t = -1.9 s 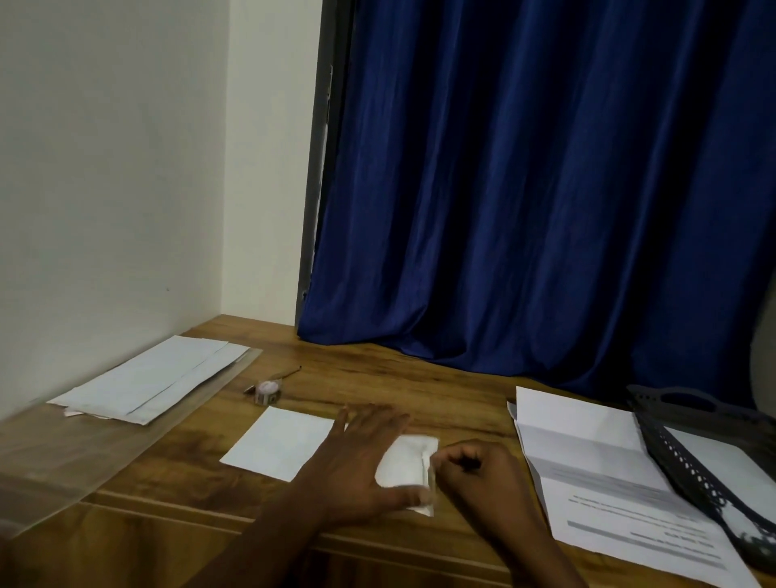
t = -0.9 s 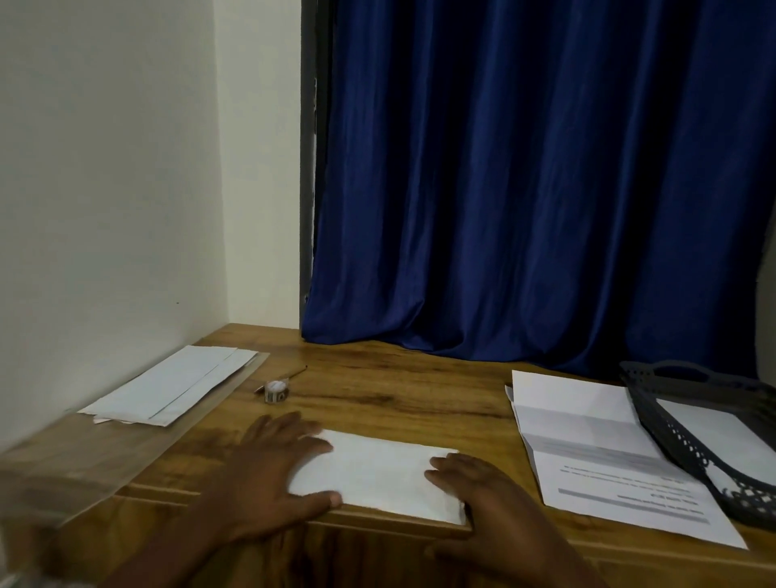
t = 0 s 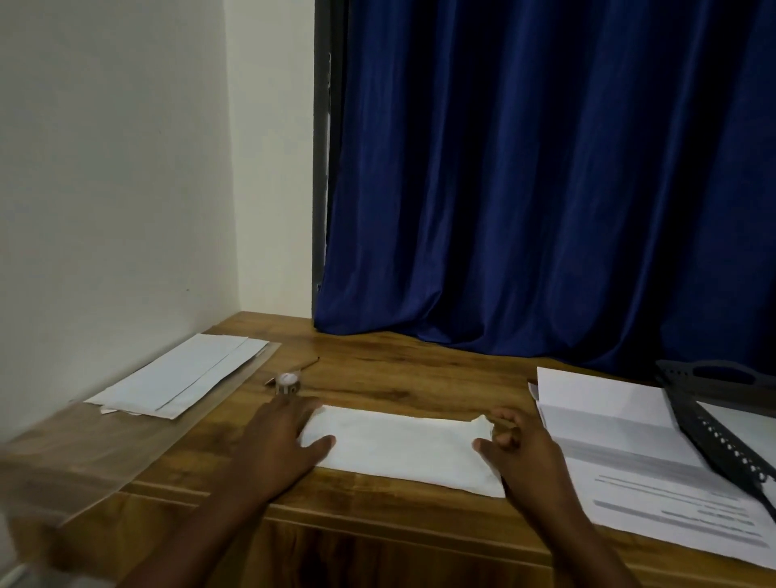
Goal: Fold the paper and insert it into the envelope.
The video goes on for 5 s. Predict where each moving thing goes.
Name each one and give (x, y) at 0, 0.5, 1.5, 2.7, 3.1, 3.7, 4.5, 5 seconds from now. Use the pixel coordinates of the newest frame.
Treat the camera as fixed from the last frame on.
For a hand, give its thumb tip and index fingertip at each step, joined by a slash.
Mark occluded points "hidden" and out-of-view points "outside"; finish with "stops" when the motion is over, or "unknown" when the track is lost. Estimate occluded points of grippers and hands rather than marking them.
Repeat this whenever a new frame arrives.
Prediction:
small roll of stamps: (287, 384) (288, 381) (394, 369) (429, 416) (432, 422) (388, 389) (261, 398) (261, 398)
postage stamp: hidden hidden hidden hidden (451, 415) (456, 418) (502, 403) (486, 405)
left hand: (334, 435)/(322, 397) (312, 381)/(274, 353) (389, 384)/(380, 354) (438, 426)/(422, 390) (432, 420)/(420, 389) (381, 389)/(373, 367) (367, 405)/(361, 376) (454, 454)/(448, 425)
right hand: (475, 440)/(489, 416) (471, 427)/(488, 415) (480, 426)/(493, 409) (437, 427)/(442, 414) (452, 418)/(451, 417) (454, 418)/(455, 422) (502, 400)/(495, 406) (483, 399)/(479, 414)

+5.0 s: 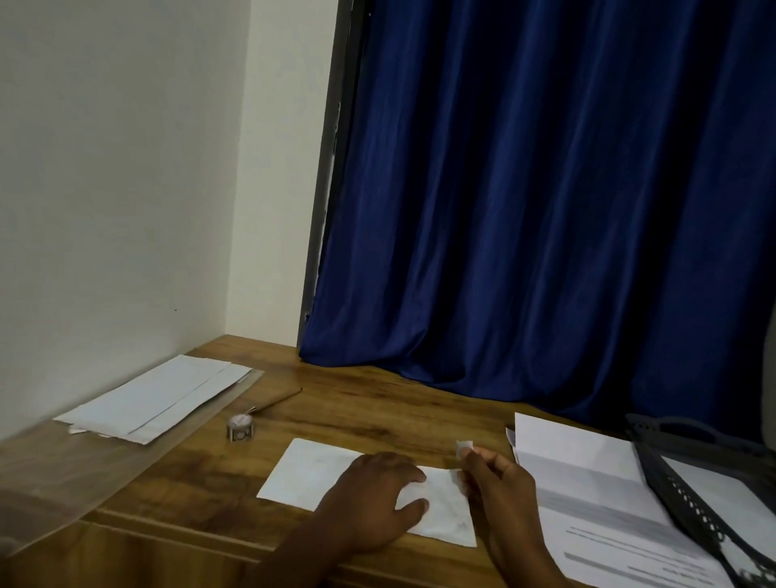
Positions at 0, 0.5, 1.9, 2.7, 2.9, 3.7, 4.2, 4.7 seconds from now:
white envelope: (370, 489) (361, 488) (364, 490) (366, 491) (367, 491) (368, 491) (363, 489) (389, 481)
postage stamp: (464, 450) (430, 473) (434, 484) hidden hidden (434, 484) (434, 486) (461, 482)
left hand: (431, 499)/(426, 467) (428, 499)/(428, 458) (427, 500)/(432, 475) (429, 501)/(433, 484) (429, 500)/(433, 482) (432, 503)/(421, 443) (435, 502)/(412, 417) (442, 502)/(421, 416)
right hand: (462, 443)/(458, 458) (436, 453)/(436, 472) (443, 493)/(430, 473) (440, 492)/(427, 460) (443, 499)/(429, 476) (453, 481)/(448, 477) (396, 458)/(402, 463) (416, 460)/(423, 459)

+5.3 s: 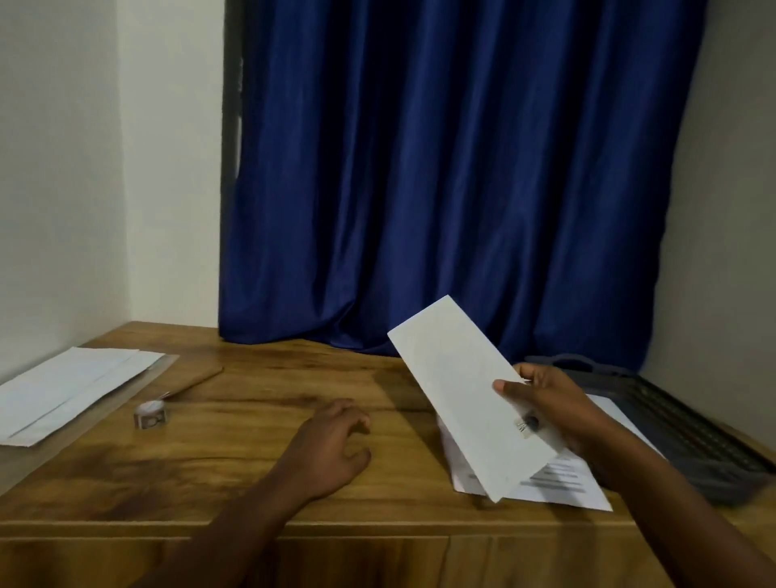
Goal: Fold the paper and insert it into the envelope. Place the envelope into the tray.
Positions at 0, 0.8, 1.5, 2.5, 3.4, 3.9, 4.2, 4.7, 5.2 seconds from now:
white envelope: (475, 394) (614, 412) (590, 417) stops
postage stamp: (529, 424) (646, 428) hidden hidden hidden hidden hidden hidden hidden
printed paper sheet: (546, 470) (546, 470) (546, 470) (501, 429) (330, 443) (312, 434) (312, 435) (315, 438) (319, 435)
left hand: (372, 454)/(372, 427) (427, 450)/(417, 419) (426, 450)/(417, 421) (422, 446)/(411, 419) (241, 445)/(230, 403) (304, 424)/(305, 390) (321, 443)/(304, 408) (306, 435)/(299, 405) (309, 421)/(299, 396)
right hand: (495, 385)/(494, 390) (619, 402)/(638, 400) (581, 380)/(576, 379) (516, 451)/(533, 477) (322, 395)/(329, 418) (317, 420)/(318, 403) (281, 419)/(284, 402) (335, 415)/(349, 393) (339, 414)/(350, 392)

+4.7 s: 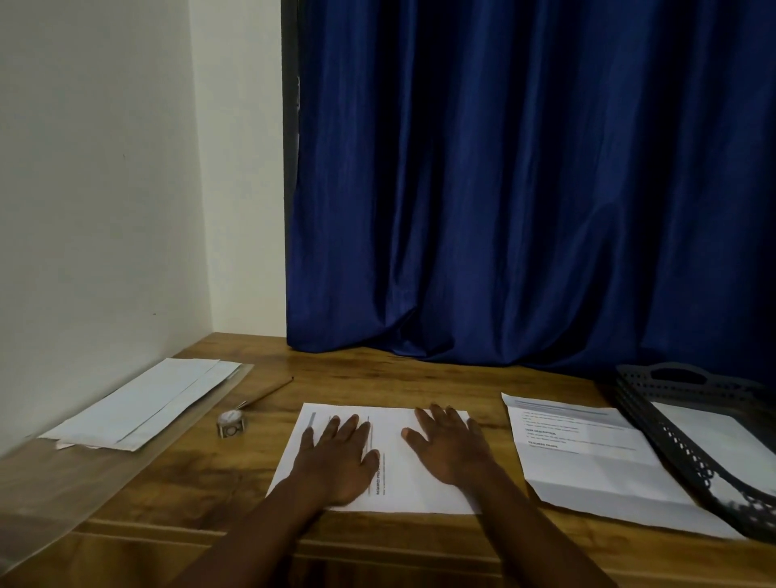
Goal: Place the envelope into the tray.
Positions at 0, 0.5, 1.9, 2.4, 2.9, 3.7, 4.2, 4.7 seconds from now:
printed paper sheet: (388, 458) (388, 456) (389, 453) (374, 446) (340, 446) (377, 444) (378, 441) (381, 477)
left hand: (377, 450)/(368, 416) (380, 435)/(368, 407) (368, 437)/(345, 406) (356, 413)/(346, 402) (288, 374)/(311, 378) (362, 455)/(368, 416) (366, 451)/(365, 415) (378, 537)/(379, 469)
right hand: (404, 428)/(418, 405) (409, 427)/(419, 404) (474, 385)/(457, 401) (415, 415)/(392, 428) (382, 466)/(366, 448) (344, 443)/(345, 413) (400, 425)/(410, 402) (410, 486)/(412, 451)

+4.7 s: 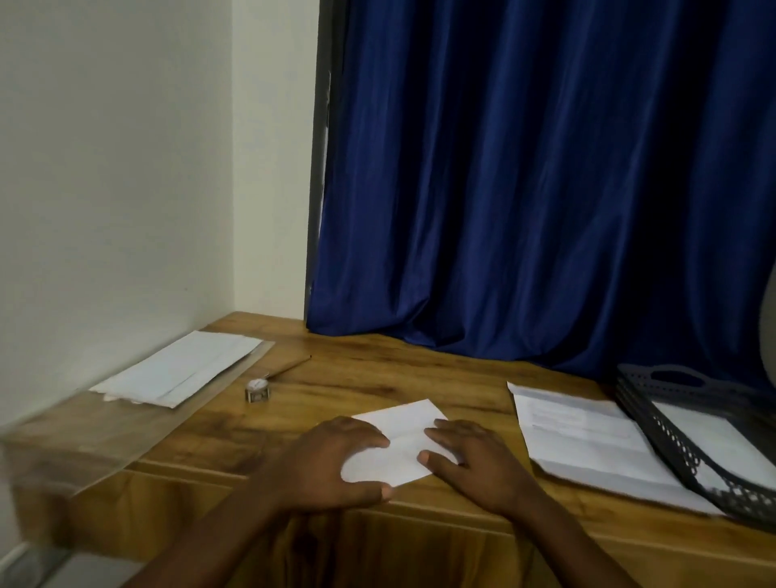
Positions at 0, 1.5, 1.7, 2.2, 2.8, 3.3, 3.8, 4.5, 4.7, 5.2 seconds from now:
printed paper sheet: (394, 446) (404, 431) (407, 431) (405, 431) (406, 431) (402, 433) (421, 462) (420, 439) stops
left hand: (394, 491)/(394, 437) (351, 424)/(365, 421) (381, 443)/(377, 424) (376, 438)/(388, 407) (378, 440)/(386, 408) (376, 438)/(370, 402) (379, 454)/(387, 410) (377, 422)/(367, 379) (358, 405)/(354, 367) (194, 366)/(177, 358)
right hand: (422, 453)/(423, 425) (447, 431)/(439, 406) (426, 444)/(424, 428) (427, 445)/(422, 437) (379, 434)/(385, 407) (428, 432)/(429, 404) (417, 461)/(426, 452) (418, 420)/(419, 415) (421, 420)/(427, 410) (416, 417)/(428, 404)

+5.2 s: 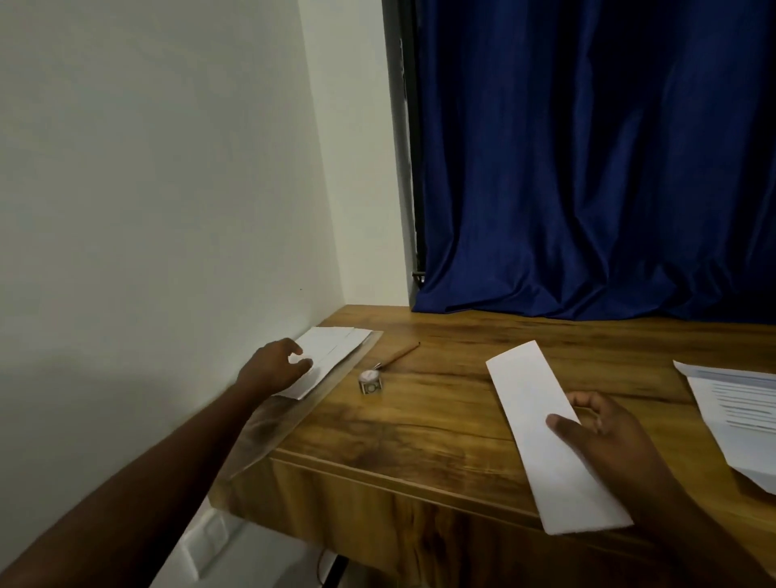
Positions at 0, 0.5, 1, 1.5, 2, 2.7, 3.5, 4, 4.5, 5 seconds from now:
printed paper sheet: (552, 436) (564, 436) (564, 438) (595, 454) (595, 454) (595, 454) (595, 454) (743, 478) (705, 480) (598, 435)
white envelope: (303, 356) (314, 348) (313, 229) (489, 316) (517, 393) (491, 400) (486, 397) (472, 393) (479, 388) (475, 387)
left hand: (312, 361)/(298, 355) (298, 354)/(289, 366) (265, 244)/(267, 273) (477, 364)/(480, 364) (531, 429)/(488, 342) (589, 481)/(568, 359) (589, 486)/(564, 354) (578, 460)/(549, 349) (574, 462)/(557, 355) (574, 460)/(556, 361)
right hand: (546, 411)/(561, 394) (556, 413)/(569, 386) (555, 418)/(534, 395) (547, 411)/(542, 422) (554, 406)/(561, 435) (567, 410)/(568, 428) (587, 406)/(600, 424) (679, 435)/(665, 427) (636, 446)/(632, 442) (560, 396)/(591, 342)

